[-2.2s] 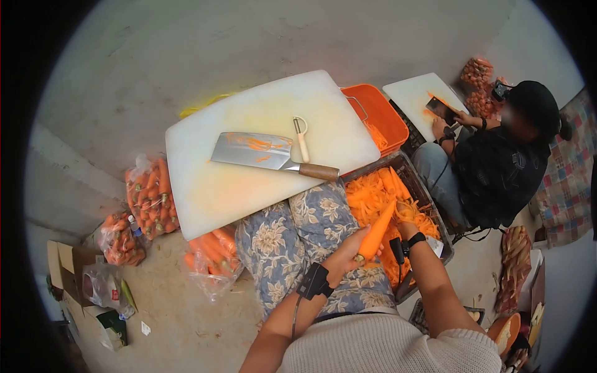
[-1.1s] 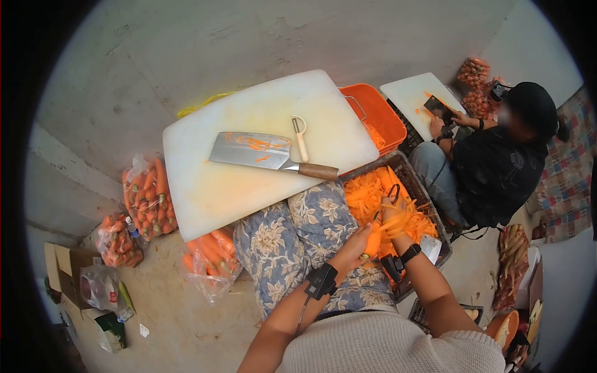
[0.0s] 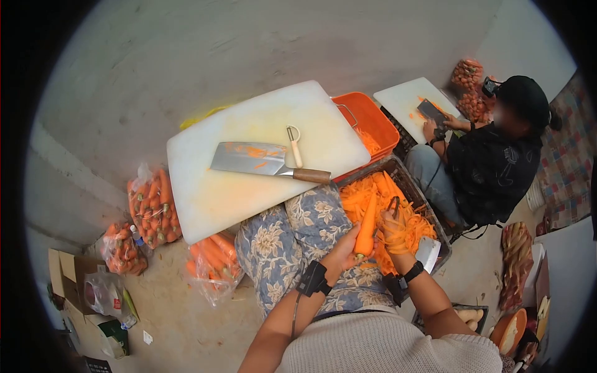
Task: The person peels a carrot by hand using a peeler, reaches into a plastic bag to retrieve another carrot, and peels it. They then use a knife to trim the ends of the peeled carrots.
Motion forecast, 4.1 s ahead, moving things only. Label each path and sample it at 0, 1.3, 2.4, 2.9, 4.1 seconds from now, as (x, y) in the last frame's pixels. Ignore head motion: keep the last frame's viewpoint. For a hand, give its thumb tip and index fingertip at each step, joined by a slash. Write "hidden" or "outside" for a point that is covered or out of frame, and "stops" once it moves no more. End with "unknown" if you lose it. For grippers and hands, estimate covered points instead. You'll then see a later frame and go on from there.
metal peeler: (393, 209) (386, 197) (380, 211) (388, 199) (377, 213)
left hand: (359, 223)/(374, 232) (362, 225)/(372, 237) (358, 222)/(369, 227) (362, 225)/(368, 230) (359, 220)/(368, 220)
right hand: (385, 212)/(385, 214) (378, 194)/(376, 201) (375, 216)/(376, 217) (380, 197)/(380, 206) (364, 218)/(369, 216)

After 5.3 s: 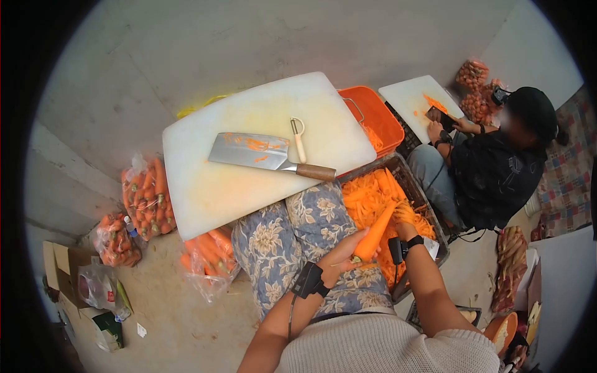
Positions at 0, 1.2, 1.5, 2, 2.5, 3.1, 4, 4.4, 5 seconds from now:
long tapered carrot: (375, 233) (372, 235) (374, 235) (367, 229) (367, 240) (374, 234) (365, 242) (372, 237) (371, 229)
right hand: (390, 210)/(389, 204) (378, 198)/(379, 204) (384, 205)/(388, 203) (380, 209)/(385, 210) (380, 203)/(381, 208) (398, 197)/(393, 198) (372, 210)/(377, 212) (390, 189)/(389, 199) (407, 193)/(406, 196)

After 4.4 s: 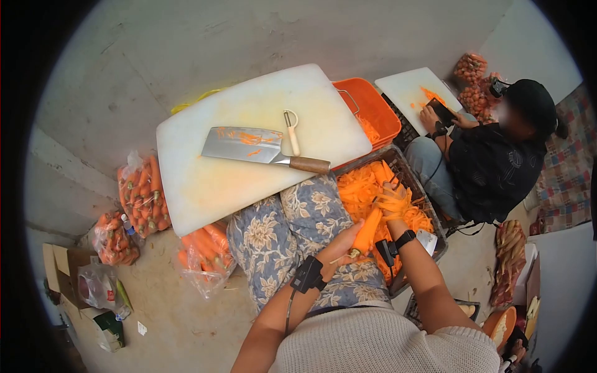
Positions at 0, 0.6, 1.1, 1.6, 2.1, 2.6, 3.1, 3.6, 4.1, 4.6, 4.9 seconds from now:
long tapered carrot: (368, 230) (367, 222) (362, 226) (366, 233) (370, 224) (375, 223) (361, 229) (365, 233) (374, 228) (372, 215) (375, 215)
metal peeler: (391, 186) (385, 196) (379, 205) (386, 194) (385, 187) (383, 193) (380, 203) (389, 192) (391, 196) (393, 200) (394, 203)
left hand: (362, 219)/(371, 234) (360, 218)/(375, 232) (357, 217)/(367, 220) (359, 219)/(366, 221) (362, 220)/(369, 224) (363, 222)/(372, 231) (355, 216)/(366, 222) (359, 217)/(367, 222) (366, 222)/(373, 231) (373, 229)/(373, 219) (377, 246)/(369, 215)
right hand: (386, 181)/(385, 192) (404, 186)/(403, 189) (367, 214)/(374, 209) (375, 197)/(377, 201) (383, 182)/(384, 191) (410, 186)/(404, 184) (367, 211)/(374, 208) (378, 195)/(380, 198) (389, 187)/(390, 192) (404, 193)/(402, 193) (384, 207)/(389, 206)

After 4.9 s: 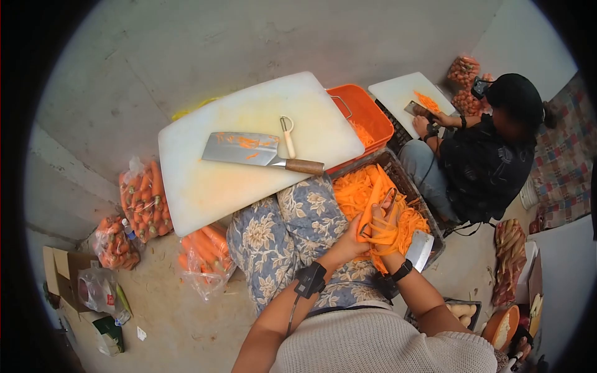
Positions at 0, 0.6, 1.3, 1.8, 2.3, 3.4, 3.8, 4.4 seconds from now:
long tapered carrot: (368, 213) (370, 220) (362, 206) (360, 206) (356, 203) (380, 205) (377, 195) hidden
metal peeler: (387, 200) (402, 185) (396, 206) (391, 221) (381, 228) (396, 227) (404, 208) (382, 225)
left hand: (372, 244)/(363, 214) (371, 246)/(365, 219) (359, 237)/(368, 219) (359, 236)/(368, 219) (357, 230)/(364, 218) (355, 213)/(368, 215) (354, 213)/(367, 215) (358, 220)/(370, 225)
right hand: (378, 205)/(382, 204) (394, 182)/(396, 188) (380, 221)/(383, 212) (398, 233)/(397, 226) (378, 238)/(377, 237) (391, 218)/(389, 222) (405, 204)/(407, 207) (379, 231)/(379, 229)

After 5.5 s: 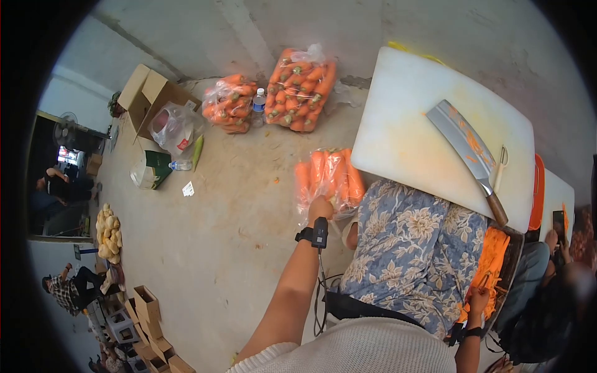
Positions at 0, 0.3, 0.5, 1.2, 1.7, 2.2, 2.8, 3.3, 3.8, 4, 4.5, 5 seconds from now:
metal peeler: (483, 284) (478, 288) (479, 285) (477, 288) (476, 288) (478, 285) (493, 283) (518, 302) (515, 299) (517, 299) (509, 271) (506, 265)
thick carrot with broken tip: hidden hidden hidden hidden hidden (309, 210) (465, 282) (515, 287) (496, 274) (487, 280) (485, 277) (486, 272)
left hand: (330, 204)/(329, 203) (317, 208)/(314, 202) (319, 200)/(315, 195) (325, 182)/(315, 177) (326, 174)/(320, 175) (309, 219)/(298, 216) (457, 269)/(463, 249) (512, 311)/(524, 276) (503, 271)/(501, 263) (495, 268)/(495, 276) (493, 262)/(495, 269) (493, 259)/(494, 264)
right hand: (475, 287)/(479, 288) (471, 289)/(474, 292) (473, 287)/(474, 289) (472, 292)/(477, 292) (470, 291)/(475, 290) (470, 288)/(474, 288) (491, 285)/(489, 274) (510, 317)/(511, 293) (518, 293)/(516, 288) (520, 292)/(522, 288) (507, 266)/(508, 265) (504, 260)/(498, 264)

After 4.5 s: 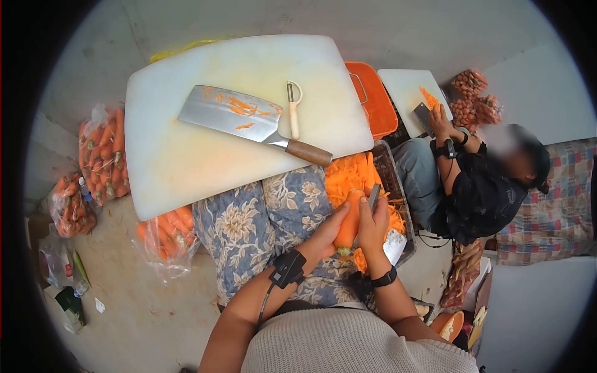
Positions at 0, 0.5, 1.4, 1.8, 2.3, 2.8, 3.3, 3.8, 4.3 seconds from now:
metal peeler: (372, 201) (371, 192) (373, 203) (363, 192) (362, 187) (367, 179) (377, 180) (381, 203) (363, 191)
thick carrot with broken tip: (350, 221) (347, 216) (344, 218) (342, 217) (345, 224) (344, 232) (347, 233) (345, 225) (342, 220)
left hand: (346, 203)/(358, 205) (344, 200)/(353, 201) (341, 204)/(356, 207) (340, 202)/(354, 204) (341, 205)/(354, 209) (343, 209)/(354, 216) (347, 216)/(356, 222) (338, 208)/(356, 214) (339, 203)/(351, 205)
right hand: (364, 199)/(369, 194) (363, 190)/(361, 196) (360, 203)/(367, 200) (354, 195)/(362, 196) (356, 182)/(363, 189) (360, 174)/(362, 179) (373, 170)/(370, 177) (382, 191)/(381, 191) (356, 192)/(356, 192)

